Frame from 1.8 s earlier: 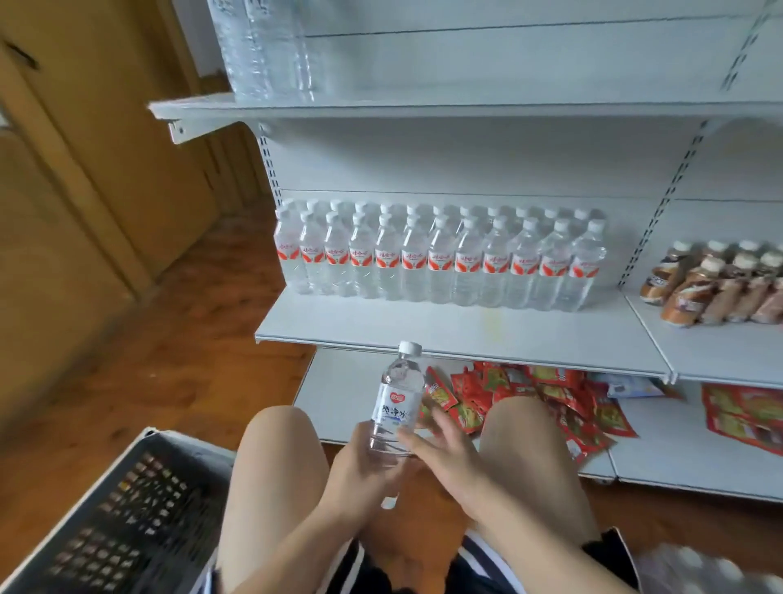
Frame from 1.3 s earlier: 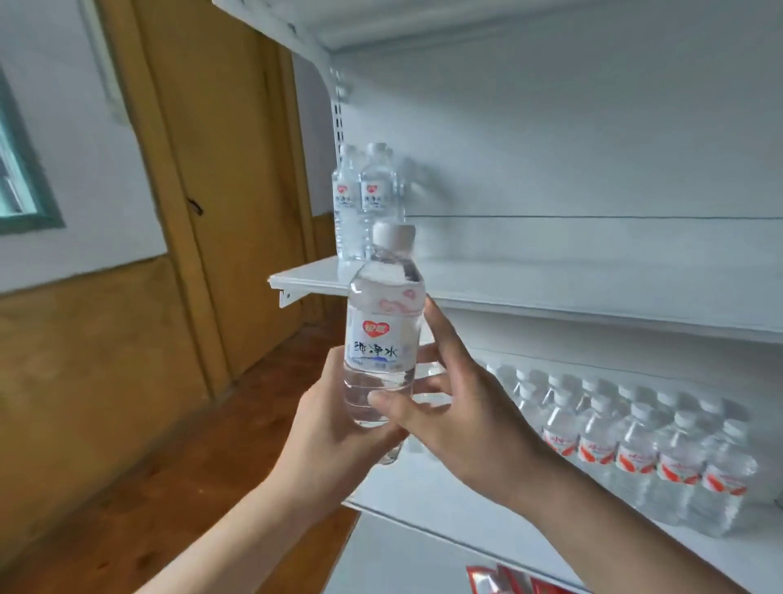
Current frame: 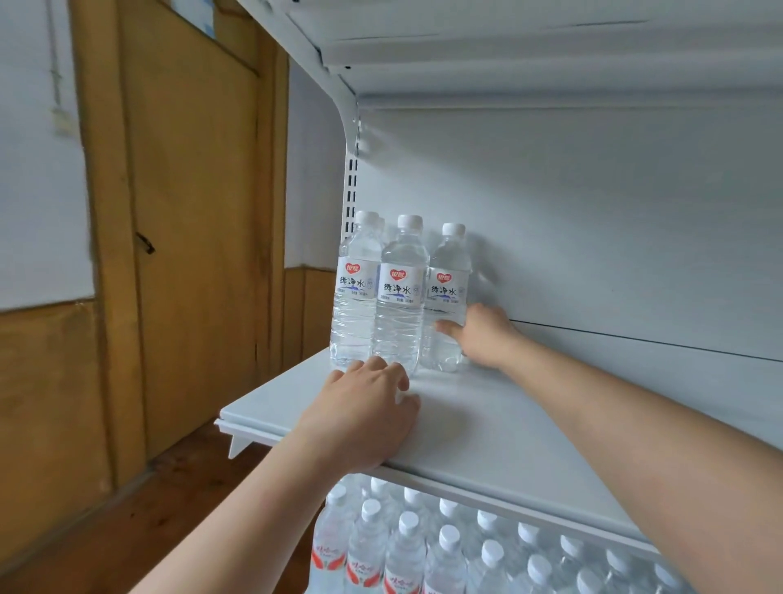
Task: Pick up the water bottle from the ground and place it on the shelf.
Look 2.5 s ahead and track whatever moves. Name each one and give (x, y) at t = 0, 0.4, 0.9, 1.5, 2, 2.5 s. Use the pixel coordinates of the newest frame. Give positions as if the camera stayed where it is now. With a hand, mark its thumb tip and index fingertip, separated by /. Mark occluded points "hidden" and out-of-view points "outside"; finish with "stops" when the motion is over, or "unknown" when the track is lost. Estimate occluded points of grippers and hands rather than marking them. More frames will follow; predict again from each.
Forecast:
left hand: (415, 384)/(408, 380) (405, 388)/(427, 393) outside unknown
right hand: (435, 320)/(445, 318) (482, 401)/(486, 386) outside unknown

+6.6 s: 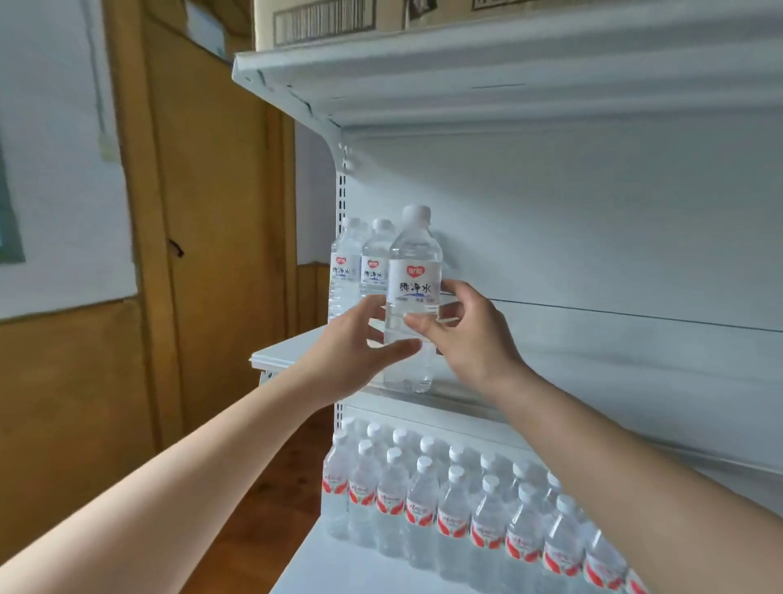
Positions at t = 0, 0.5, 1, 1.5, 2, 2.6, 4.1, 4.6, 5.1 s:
clear water bottle with white heart-logo label: (412, 301) (418, 287) (411, 284) stops
left hand: (419, 345)/(399, 306) (389, 334)/(384, 320) (381, 388)/(395, 382) outside outside unknown
right hand: (404, 315)/(427, 282) (405, 298)/(420, 293) (455, 403)/(438, 396) outside outside unknown

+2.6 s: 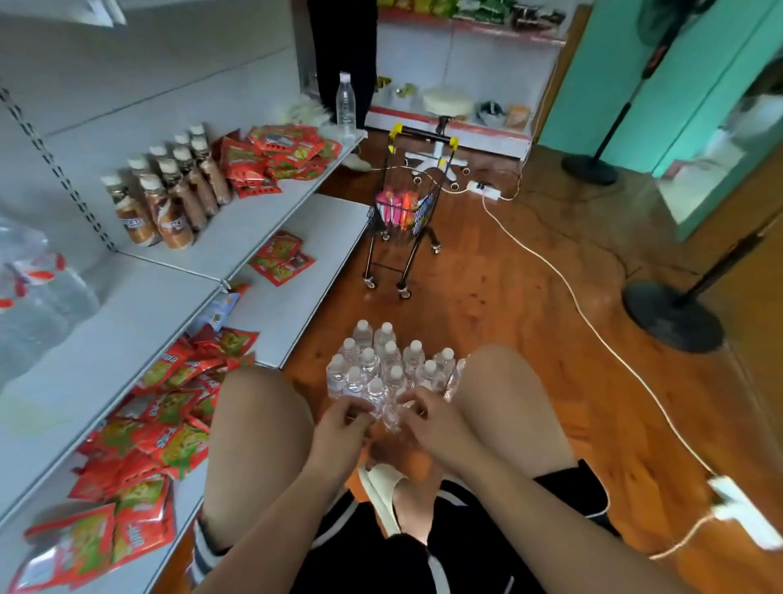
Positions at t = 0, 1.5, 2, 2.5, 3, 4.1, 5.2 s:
clear water bottle with white heart-logo label: hidden (474, 399) (469, 393) (375, 405) (225, 473) hidden hidden
left hand: (367, 418)/(374, 414) (426, 410)/(431, 414) (462, 424)/(449, 376) (412, 464)/(395, 459) (269, 517)/(263, 501) unknown
right hand: (399, 408)/(394, 404) (477, 419)/(468, 432) (494, 366)/(506, 378) (396, 363)/(385, 388) (205, 474)/(206, 462) unknown

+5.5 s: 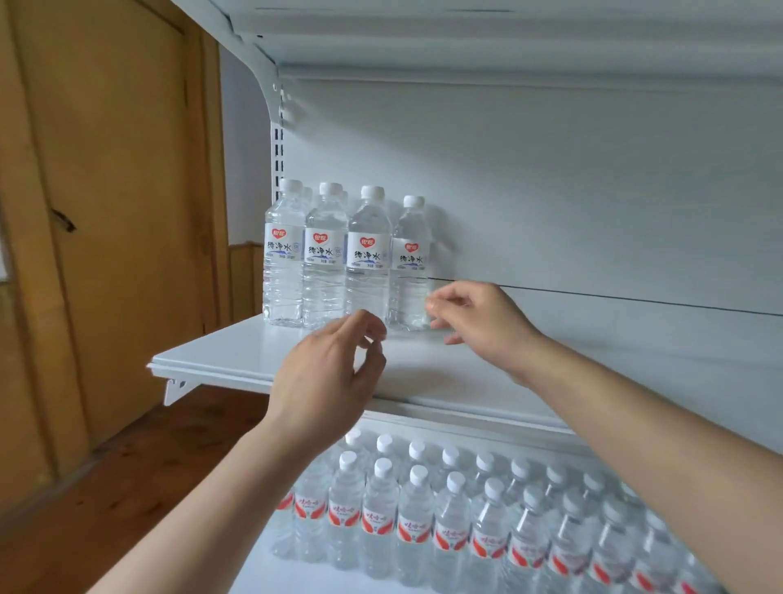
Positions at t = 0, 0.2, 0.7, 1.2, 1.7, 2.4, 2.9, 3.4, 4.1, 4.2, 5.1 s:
left hand: (377, 339)/(383, 330) (383, 420)/(392, 384) outside outside unknown
right hand: (424, 306)/(428, 314) (533, 462)/(509, 467) outside outside unknown

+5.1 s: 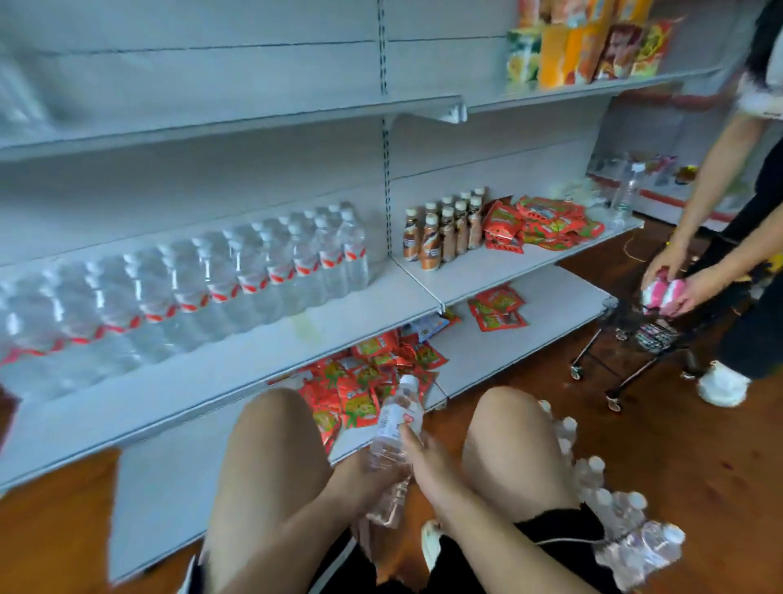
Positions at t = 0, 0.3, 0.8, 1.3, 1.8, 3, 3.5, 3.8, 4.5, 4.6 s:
clear water bottle with white heart-logo label: (394, 449) (312, 458) (108, 369) outside outside outside hidden hidden hidden hidden
left hand: (407, 473)/(396, 485) (334, 476)/(329, 485) (158, 408)/(121, 360) outside outside (192, 335)/(202, 328) (302, 449)/(312, 449) (372, 436)/(382, 435) (456, 442)/(468, 446) (468, 445)/(480, 450)
right hand: (393, 416)/(395, 437) (321, 456)/(310, 444) (155, 358)/(116, 323) outside outside (254, 333)/(246, 345) (336, 427)/(332, 437) (419, 425)/(407, 427) (505, 430)/(494, 427) (517, 442)/(506, 440)

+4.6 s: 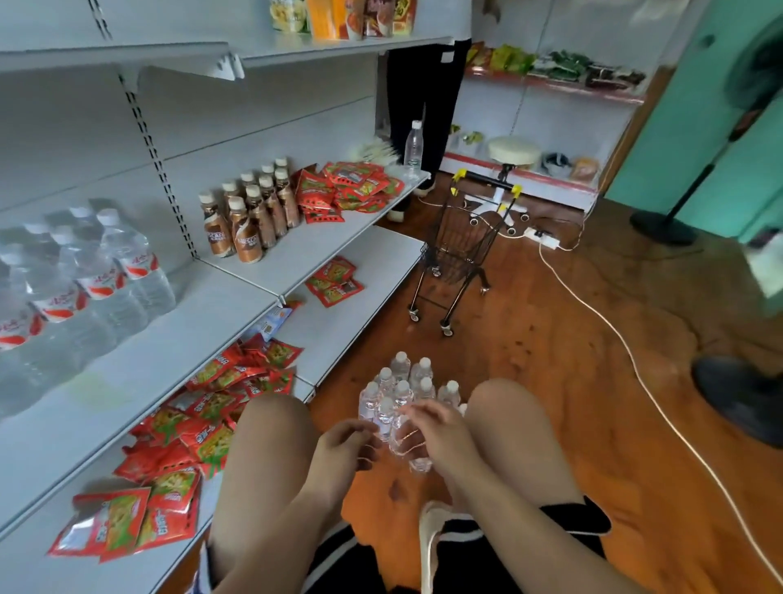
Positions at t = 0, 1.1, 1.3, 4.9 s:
clear water bottle with white heart-logo label: hidden (514, 429) (503, 429) outside
left hand: (363, 437)/(376, 436) (487, 415)/(498, 418) (475, 418)/(481, 423) outside
right hand: (407, 413)/(396, 415) (515, 424)/(509, 429) (511, 432)/(505, 435) outside

